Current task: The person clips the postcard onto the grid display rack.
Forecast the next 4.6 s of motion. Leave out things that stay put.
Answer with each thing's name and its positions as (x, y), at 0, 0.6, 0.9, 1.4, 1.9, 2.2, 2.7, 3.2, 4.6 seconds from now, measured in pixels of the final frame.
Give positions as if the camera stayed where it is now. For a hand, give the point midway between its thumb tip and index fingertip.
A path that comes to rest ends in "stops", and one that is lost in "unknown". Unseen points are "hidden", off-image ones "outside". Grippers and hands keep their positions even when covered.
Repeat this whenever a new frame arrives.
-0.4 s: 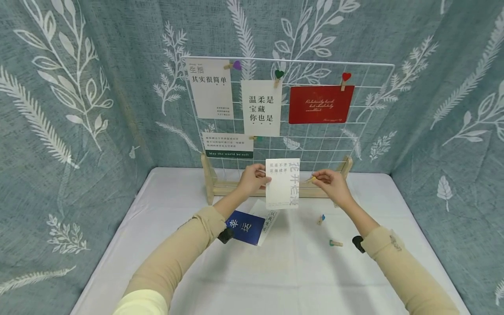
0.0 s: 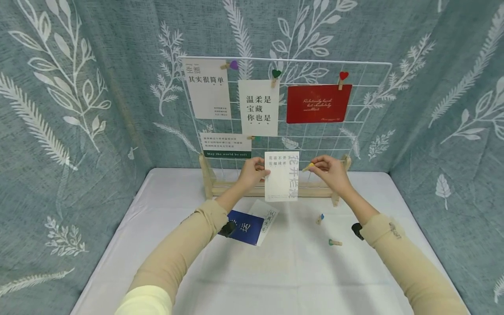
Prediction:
white postcard with large gray characters: (282, 176) (281, 167) (280, 162) (281, 158) (281, 157) (281, 155) stops
yellow heart clothespin: (309, 167) (308, 156) (307, 152) (309, 140) (304, 136) (302, 135) (299, 136) stops
left hand: (259, 168) (258, 159) (257, 155) (258, 151) (258, 149) (259, 148) (259, 148) (257, 148) (254, 151)
right hand: (299, 165) (299, 156) (299, 151) (300, 139) (296, 135) (294, 134) (287, 133) (285, 133) (292, 137)

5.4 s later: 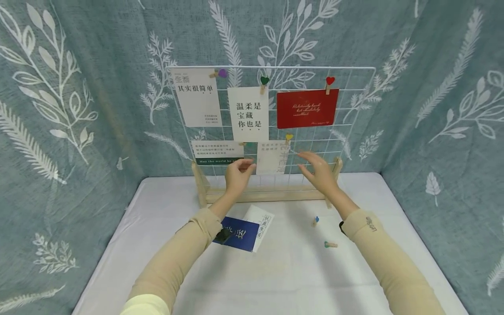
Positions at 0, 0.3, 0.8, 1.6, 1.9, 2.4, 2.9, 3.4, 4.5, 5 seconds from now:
left hand: (245, 162) (243, 167) (233, 180) (216, 209) (213, 216) (211, 221) (211, 228) stops
right hand: (287, 159) (291, 166) (295, 178) (300, 202) (302, 207) (305, 209) (305, 211) (305, 212) (308, 214) (309, 215)

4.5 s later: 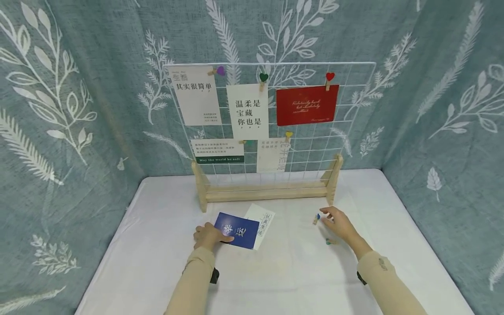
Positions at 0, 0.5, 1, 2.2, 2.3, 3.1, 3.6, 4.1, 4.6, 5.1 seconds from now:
dark blue postcard: (235, 231) (236, 231) (235, 237) (247, 242) (247, 241) (251, 240) (255, 238) stops
left hand: (212, 230) (212, 230) (211, 234) (225, 232) (226, 232) (230, 232) (233, 230) stops

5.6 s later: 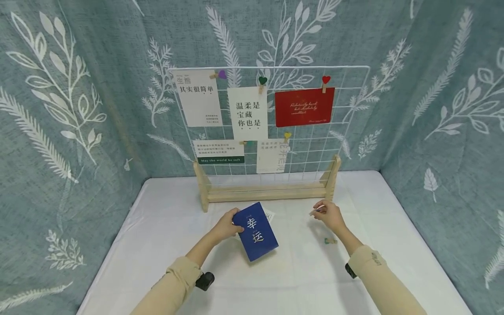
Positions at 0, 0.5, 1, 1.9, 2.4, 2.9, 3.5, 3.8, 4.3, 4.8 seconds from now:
dark blue postcard: (255, 232) (262, 225) (269, 219) (273, 214) (275, 207) (282, 201) (287, 195) (288, 192) (292, 183) (297, 173)
blue heart clothespin: (316, 211) (314, 211) (312, 209) (313, 207) (314, 206) (321, 201) (325, 196) (326, 190) (327, 179) (331, 169)
left hand: (234, 221) (240, 216) (246, 208) (252, 202) (256, 196) (260, 191) (265, 188) (266, 184) (271, 176) (274, 166)
right hand: (302, 209) (302, 209) (300, 206) (302, 207) (305, 204) (312, 200) (314, 195) (316, 190) (319, 179) (322, 169)

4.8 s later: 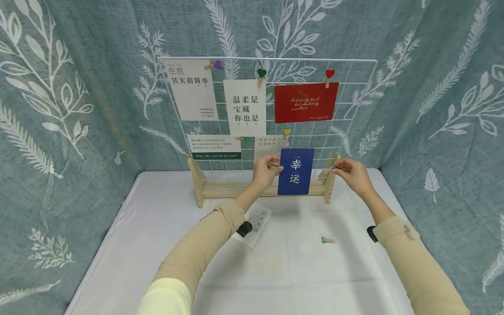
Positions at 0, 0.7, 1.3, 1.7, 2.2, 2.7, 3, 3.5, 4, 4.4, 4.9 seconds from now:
dark blue postcard: (295, 171) (306, 154) (314, 146) stops
blue heart clothespin: (332, 168) (338, 145) (340, 132) (340, 130) (337, 130) stops
left hand: (272, 163) (282, 147) (289, 139) (289, 138) (287, 139) (286, 139) (287, 140) (287, 139) (288, 143) (287, 150) (275, 163)
right hand: (322, 168) (328, 143) (332, 130) (331, 126) (330, 127) (326, 128) (326, 129) (325, 129) (329, 130) (330, 131) (331, 142)

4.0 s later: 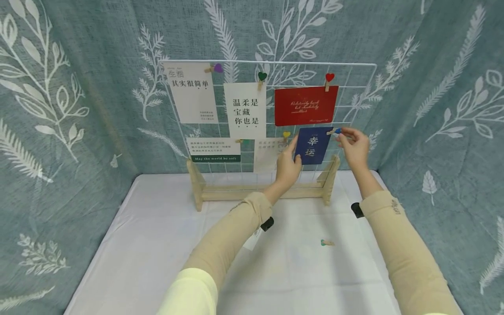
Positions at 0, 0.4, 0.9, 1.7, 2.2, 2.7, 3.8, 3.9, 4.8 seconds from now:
left hand: (287, 145) (286, 153) (274, 166) (250, 183) (238, 203) (230, 217) (226, 234) stops
right hand: (328, 132) (329, 134) (330, 144) (314, 176) (309, 201) (314, 218) (315, 230) (315, 231) (313, 241)

